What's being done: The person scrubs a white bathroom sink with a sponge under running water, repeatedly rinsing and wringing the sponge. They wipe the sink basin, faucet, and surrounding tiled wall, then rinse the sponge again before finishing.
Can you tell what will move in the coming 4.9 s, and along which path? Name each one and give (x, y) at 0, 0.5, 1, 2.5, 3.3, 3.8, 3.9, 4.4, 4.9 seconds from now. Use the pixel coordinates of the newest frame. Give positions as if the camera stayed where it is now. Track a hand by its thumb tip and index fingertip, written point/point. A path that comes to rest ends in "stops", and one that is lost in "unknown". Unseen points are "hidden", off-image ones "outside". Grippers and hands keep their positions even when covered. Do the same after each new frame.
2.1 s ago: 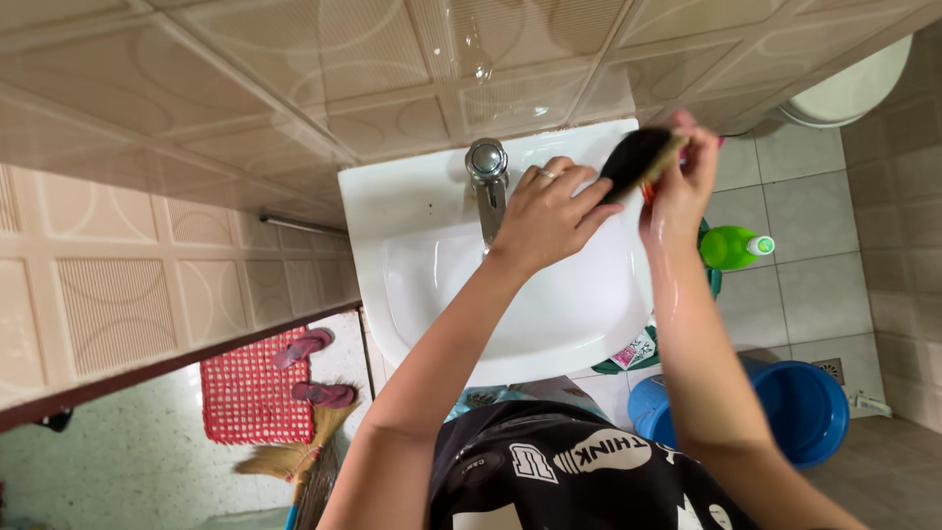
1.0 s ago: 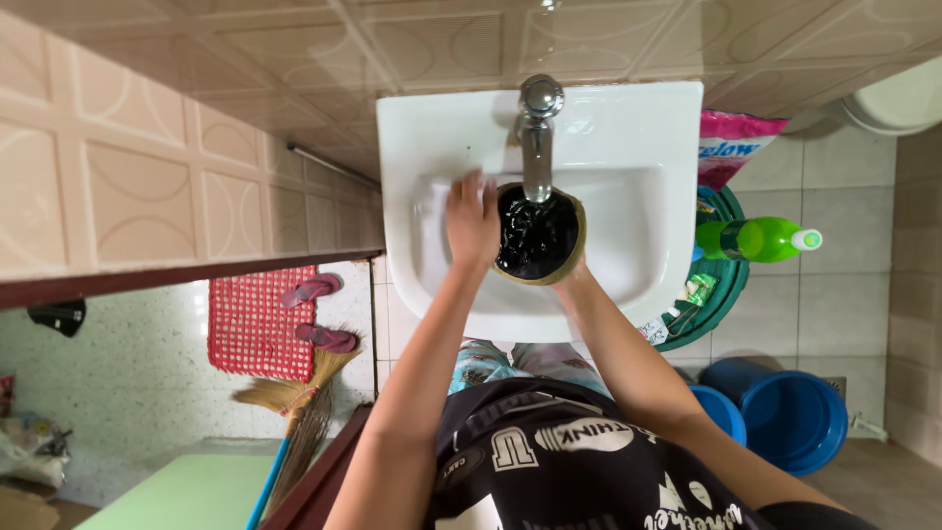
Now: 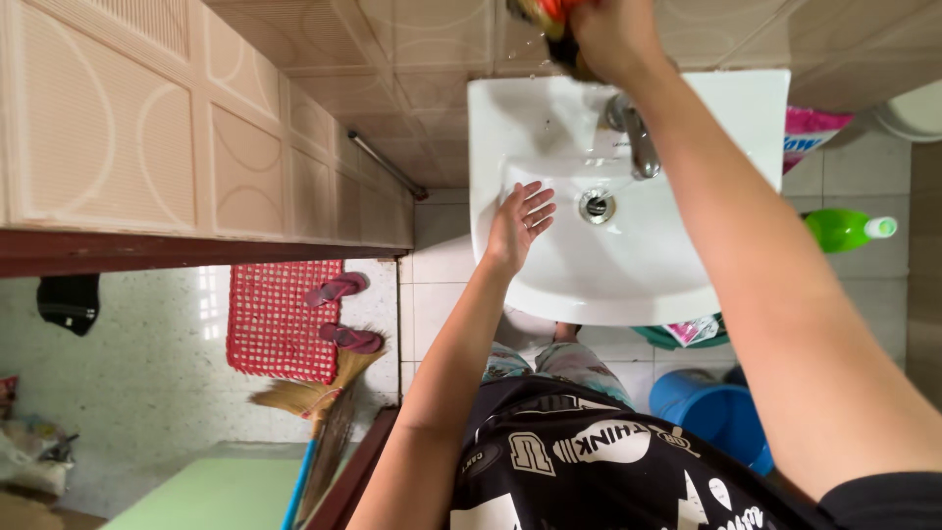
round black and orange sponge: (556, 26) (489, 60) (456, 127) (482, 181) (605, 184) (627, 179) (634, 180) (640, 181) (715, 44)
left hand: (516, 187)/(539, 186) (451, 193)/(460, 184) (423, 202)/(456, 188) (465, 182)/(461, 172) (589, 153)/(597, 161) (635, 148)/(633, 149) (646, 155)/(646, 150) (631, 156)/(649, 132) (570, 125)/(580, 89)
right hand: (578, 11)/(564, 15) (516, 50)/(505, 55) (473, 159)/(455, 134) (496, 205)/(491, 186) (653, 187)/(622, 162) (677, 188)/(648, 163) (682, 188)/(652, 162) (689, 184)/(667, 161) (719, 42)/(723, 26)

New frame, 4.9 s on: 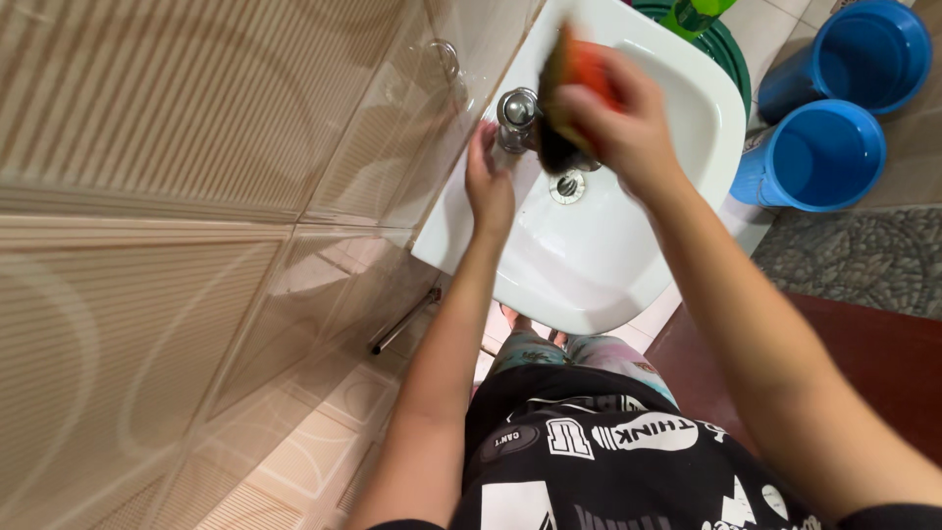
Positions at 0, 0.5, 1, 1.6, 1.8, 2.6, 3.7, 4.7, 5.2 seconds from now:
round black and orange sponge: (571, 96) (533, 140) (529, 136) (527, 134) (549, 154) (556, 174) (574, 165) (490, 156) (485, 182)
left hand: (499, 167)/(486, 129) (474, 149)/(493, 132) (477, 159)/(485, 143) (481, 140)/(486, 123) (496, 177)/(497, 156) (537, 184)/(542, 167) (553, 183)/(558, 174) (521, 166)/(512, 112) (515, 195)/(506, 141)
right hand: (573, 100)/(568, 64) (512, 168)/(505, 120) (520, 153)/(514, 110) (500, 145)/(498, 104) (507, 170)/(505, 136) (578, 128)/(562, 124) outside (626, 110)/(619, 117) (604, 51)/(579, 66)

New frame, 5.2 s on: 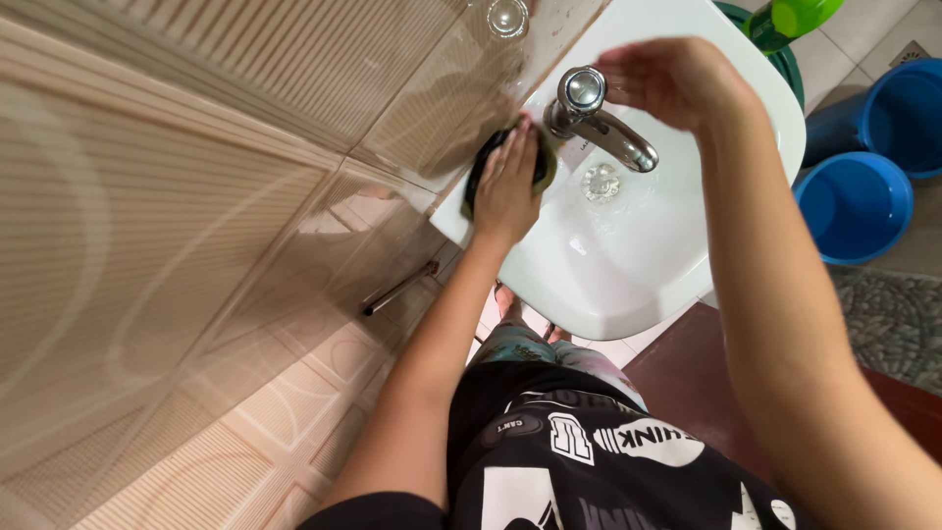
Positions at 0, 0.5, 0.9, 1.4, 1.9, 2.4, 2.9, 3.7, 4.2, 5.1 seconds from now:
round black and orange sponge: (506, 171) (515, 201) (509, 163) (483, 144) (500, 165) (570, 30) outside (492, 99) (481, 81) (449, 153)
left hand: (535, 187)/(531, 130) (540, 226)/(540, 171) (541, 175)/(536, 121) (511, 166)/(510, 113) (523, 184)/(533, 147) (597, 70)/(593, 22) (615, 21)/outside (530, 104)/(508, 59) (528, 90)/(513, 32) (485, 159)/(444, 119)
right hand: (637, 45)/(611, 60) (646, 130)/(625, 133) (624, 138)/(594, 136) (595, 114)/(560, 109) (591, 121)/(574, 121) (612, 19)/(584, 20) (639, 56)/(610, 61) (612, 42)/(567, 49) (592, 37)/(551, 40) (609, 59)/(590, 58)

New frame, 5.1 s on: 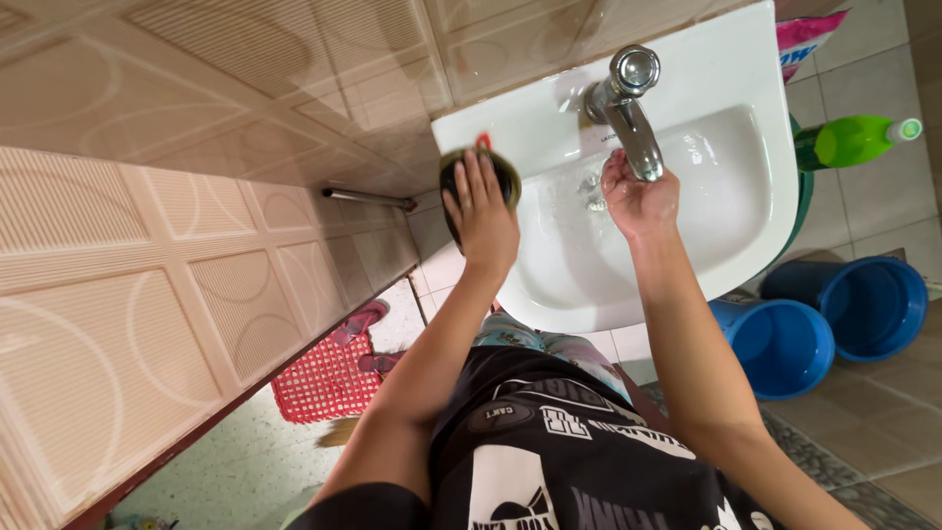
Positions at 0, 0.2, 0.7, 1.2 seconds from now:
round black and orange sponge: (478, 188) (487, 224) (555, 171) (579, 170)
left hand: (509, 204)/(484, 156) (514, 242)/(503, 194) (587, 201)/(605, 166) (589, 187)/(593, 156)
right hand: (641, 154)/(627, 147) (608, 147)/(581, 149) (633, 188)/(614, 175) (666, 222)/(641, 213)

